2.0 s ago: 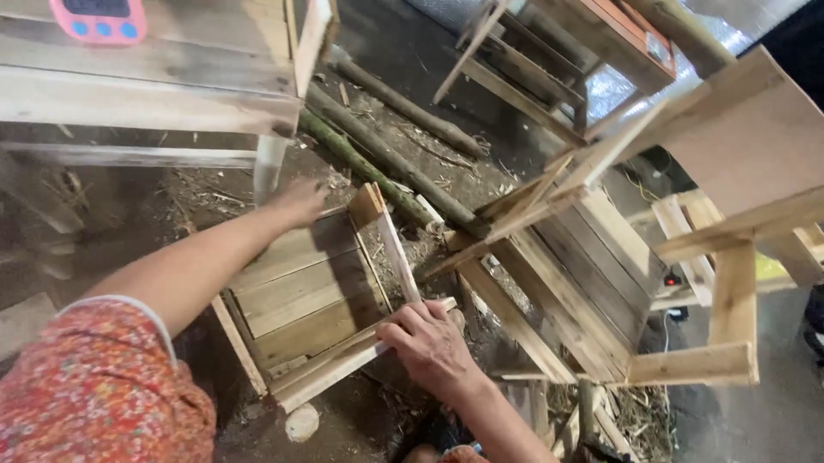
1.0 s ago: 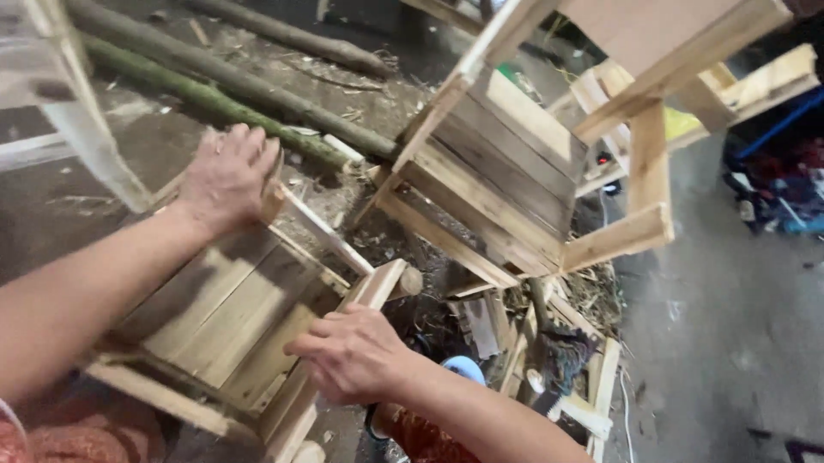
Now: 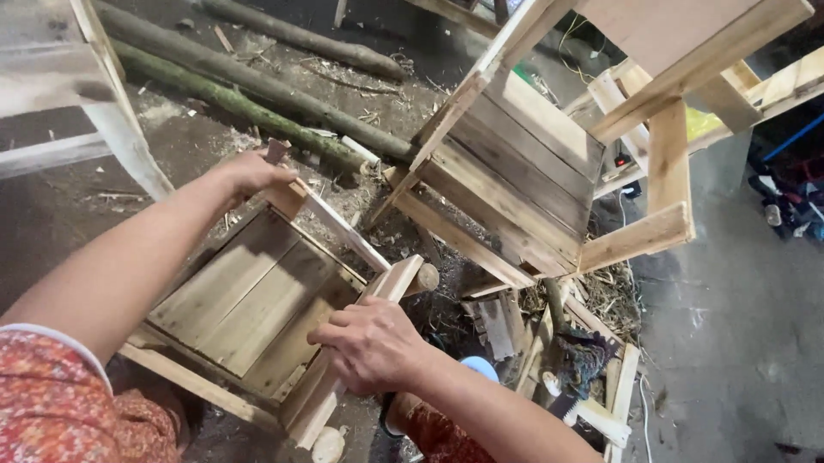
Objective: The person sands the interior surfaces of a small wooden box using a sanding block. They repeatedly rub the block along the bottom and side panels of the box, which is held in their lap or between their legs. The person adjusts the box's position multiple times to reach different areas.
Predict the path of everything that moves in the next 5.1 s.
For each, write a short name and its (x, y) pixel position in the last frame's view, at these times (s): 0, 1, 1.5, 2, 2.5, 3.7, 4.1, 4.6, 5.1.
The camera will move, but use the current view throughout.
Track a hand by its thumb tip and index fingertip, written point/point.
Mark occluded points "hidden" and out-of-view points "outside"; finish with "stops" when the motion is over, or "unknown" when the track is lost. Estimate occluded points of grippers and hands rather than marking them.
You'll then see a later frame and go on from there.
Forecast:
small box-like wooden armchair: (257, 306) (264, 308) (272, 310) (275, 317) (296, 322) (277, 309) stops
brown sandpaper block: (274, 154) (143, 291) hidden hidden hidden outside outside outside outside
left hand: (296, 179)/(286, 170) (157, 325)/(157, 290) (224, 361)/(221, 324) (222, 354)/(196, 333) (303, 448)/(313, 386) outside outside outside outside
right hand: (336, 345)/(318, 339) (325, 337)/(324, 335) (318, 337)/(325, 331) (313, 332)/(325, 343) (368, 343)/(352, 334) (358, 319)/(344, 305) (360, 318)/(343, 304) (363, 324)/(344, 307) (364, 318)/(350, 302)

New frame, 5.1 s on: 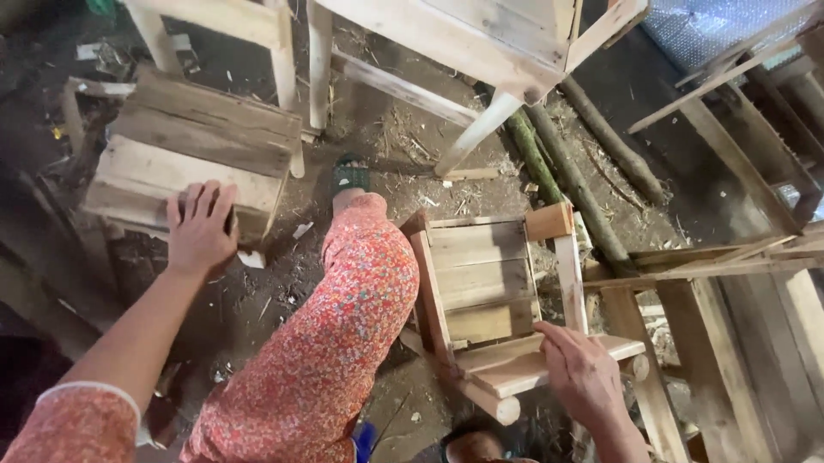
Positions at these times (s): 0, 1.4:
small wooden chair with plank seat: (200, 154) (272, 157)
left hand: (233, 218)/(228, 185) (447, 330)/(463, 300)
right hand: (550, 343)/(540, 326) (476, 394)/(479, 356)

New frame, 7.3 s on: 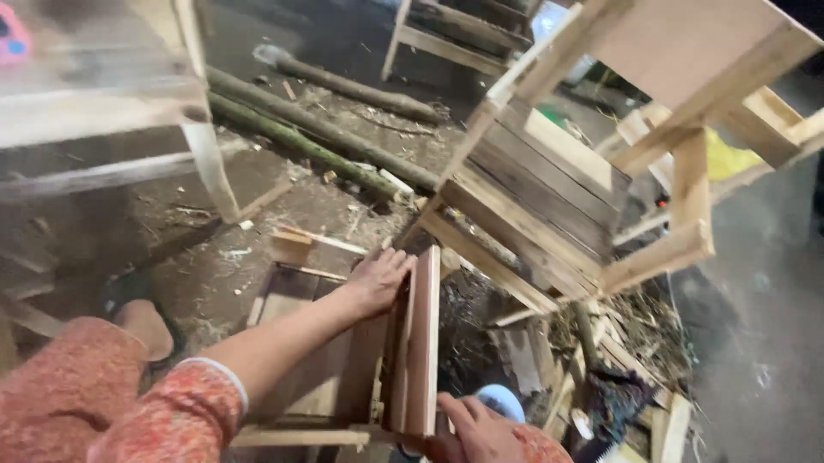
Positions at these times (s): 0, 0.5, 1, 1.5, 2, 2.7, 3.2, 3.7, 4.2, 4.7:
small box-like wooden armchair: (328, 347) (336, 333) (351, 340) (347, 339) (334, 329) (320, 339) (314, 337) (322, 348) (319, 340) (325, 292)
brown sandpaper block: hidden (326, 233) (480, 277) (479, 281) (462, 415) (385, 361) (390, 371) (395, 381) (399, 390) (333, 330)
left hand: (380, 257)/(399, 246) (338, 248)/(325, 218) (482, 274)/(490, 247) (490, 300)/(493, 264) (476, 427)/(494, 382) (393, 384)/(400, 348) (420, 291)/(411, 262) (431, 311)/(430, 277) (411, 374)/(402, 337) (341, 302)/(347, 281)
right hand: (449, 437)/(443, 398) (471, 438)/(465, 399) (473, 441)/(471, 398) (473, 436)/(472, 402) (477, 442)/(471, 419) (456, 418)/(473, 373) (425, 425)/(431, 371) (441, 440)/(440, 384) (449, 384)/(463, 337) (421, 278)/(426, 274)

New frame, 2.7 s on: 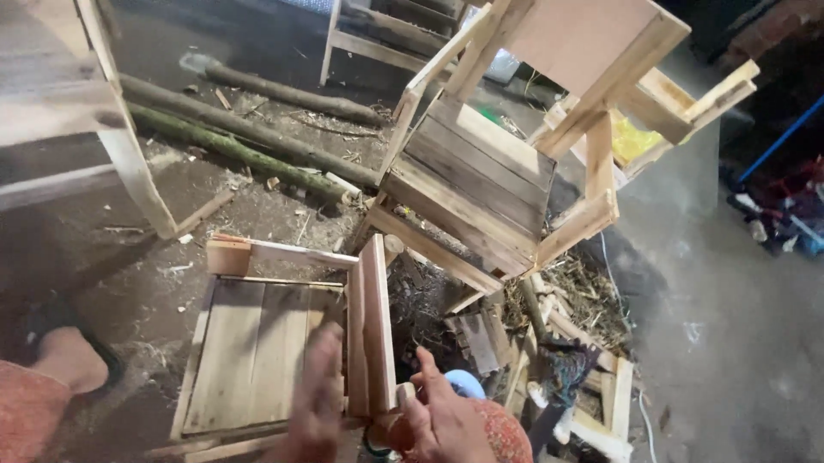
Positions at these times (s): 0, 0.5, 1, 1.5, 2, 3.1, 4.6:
small box-like wooden armchair: (277, 350) (272, 350) (279, 357) (275, 349) (281, 305) (315, 330) (315, 316)
brown sandpaper block: (335, 354) (342, 364) (348, 373) (355, 382) (282, 332) (296, 294) (339, 346)
left hand: (344, 374)/(348, 339) (366, 285)/(357, 261) (379, 303)/(376, 272) (362, 363)/(354, 332) (285, 302)/(292, 284) (322, 300)/(322, 281) (329, 381)/(336, 367)
right hand: (409, 397)/(424, 355) (382, 411)/(384, 358) (395, 419)/(390, 367) (397, 365)/(409, 321) (371, 276)/(377, 272) (431, 276)/(433, 241) (400, 313)/(408, 316)

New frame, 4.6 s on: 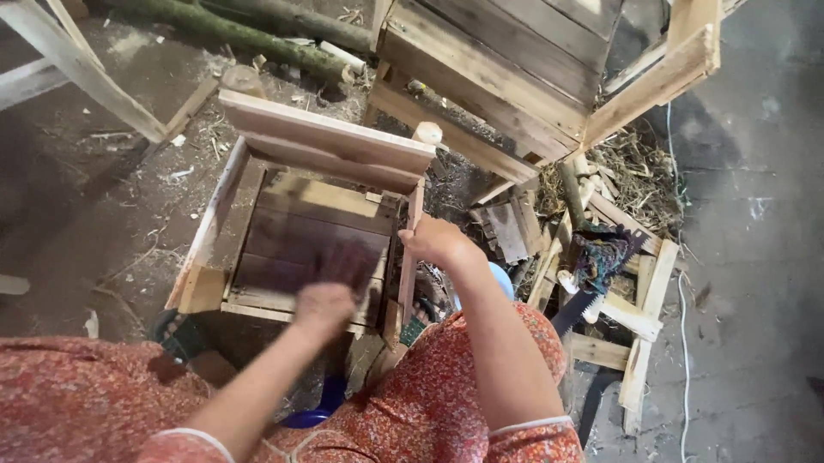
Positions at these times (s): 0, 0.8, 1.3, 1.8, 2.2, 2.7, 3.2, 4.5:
brown sandpaper block: (345, 268) (350, 273) (257, 303) (277, 312) (229, 322) (227, 243) (226, 170) (354, 112)
left hand: (337, 303)/(343, 289) (362, 307)/(379, 283) (294, 313)/(294, 292) (297, 335)/(307, 306) (258, 323)/(257, 296) (150, 300)/(171, 273) (242, 168)/(254, 155) (424, 142)/(432, 109)
right hand: (410, 233)/(420, 234) (399, 236)/(418, 244) (400, 236)/(424, 242) (405, 239)/(428, 242) (404, 241)/(436, 243) (404, 242)/(430, 245) (407, 246)/(424, 247) (388, 207)/(408, 205)

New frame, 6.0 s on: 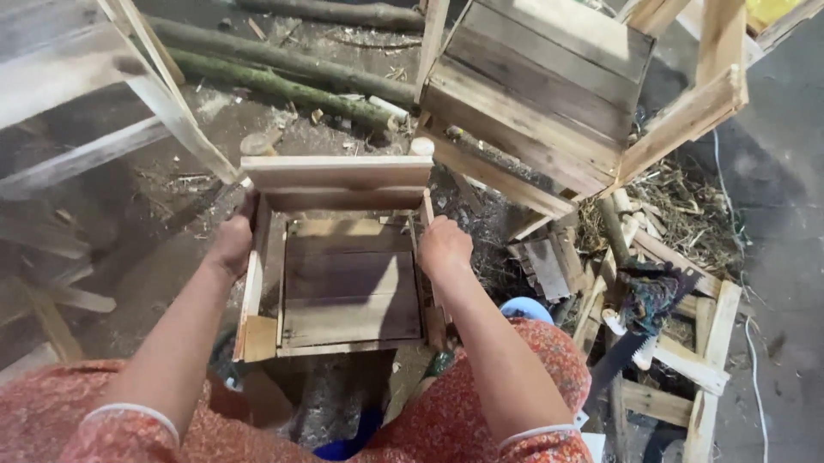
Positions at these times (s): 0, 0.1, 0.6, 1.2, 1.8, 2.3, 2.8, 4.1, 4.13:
brown sandpaper block: (249, 208) (244, 208) (238, 287) (251, 229) (251, 226) (236, 286) (235, 283) (338, 235) (353, 238)
left hand: (249, 212)/(263, 217) (258, 197)/(265, 201) (248, 269)/(264, 283) (266, 248)/(256, 225) (273, 241)/(267, 233) (252, 313)/(242, 267) (237, 294)/(245, 289) (360, 235)/(360, 220) (377, 237)/(375, 222)

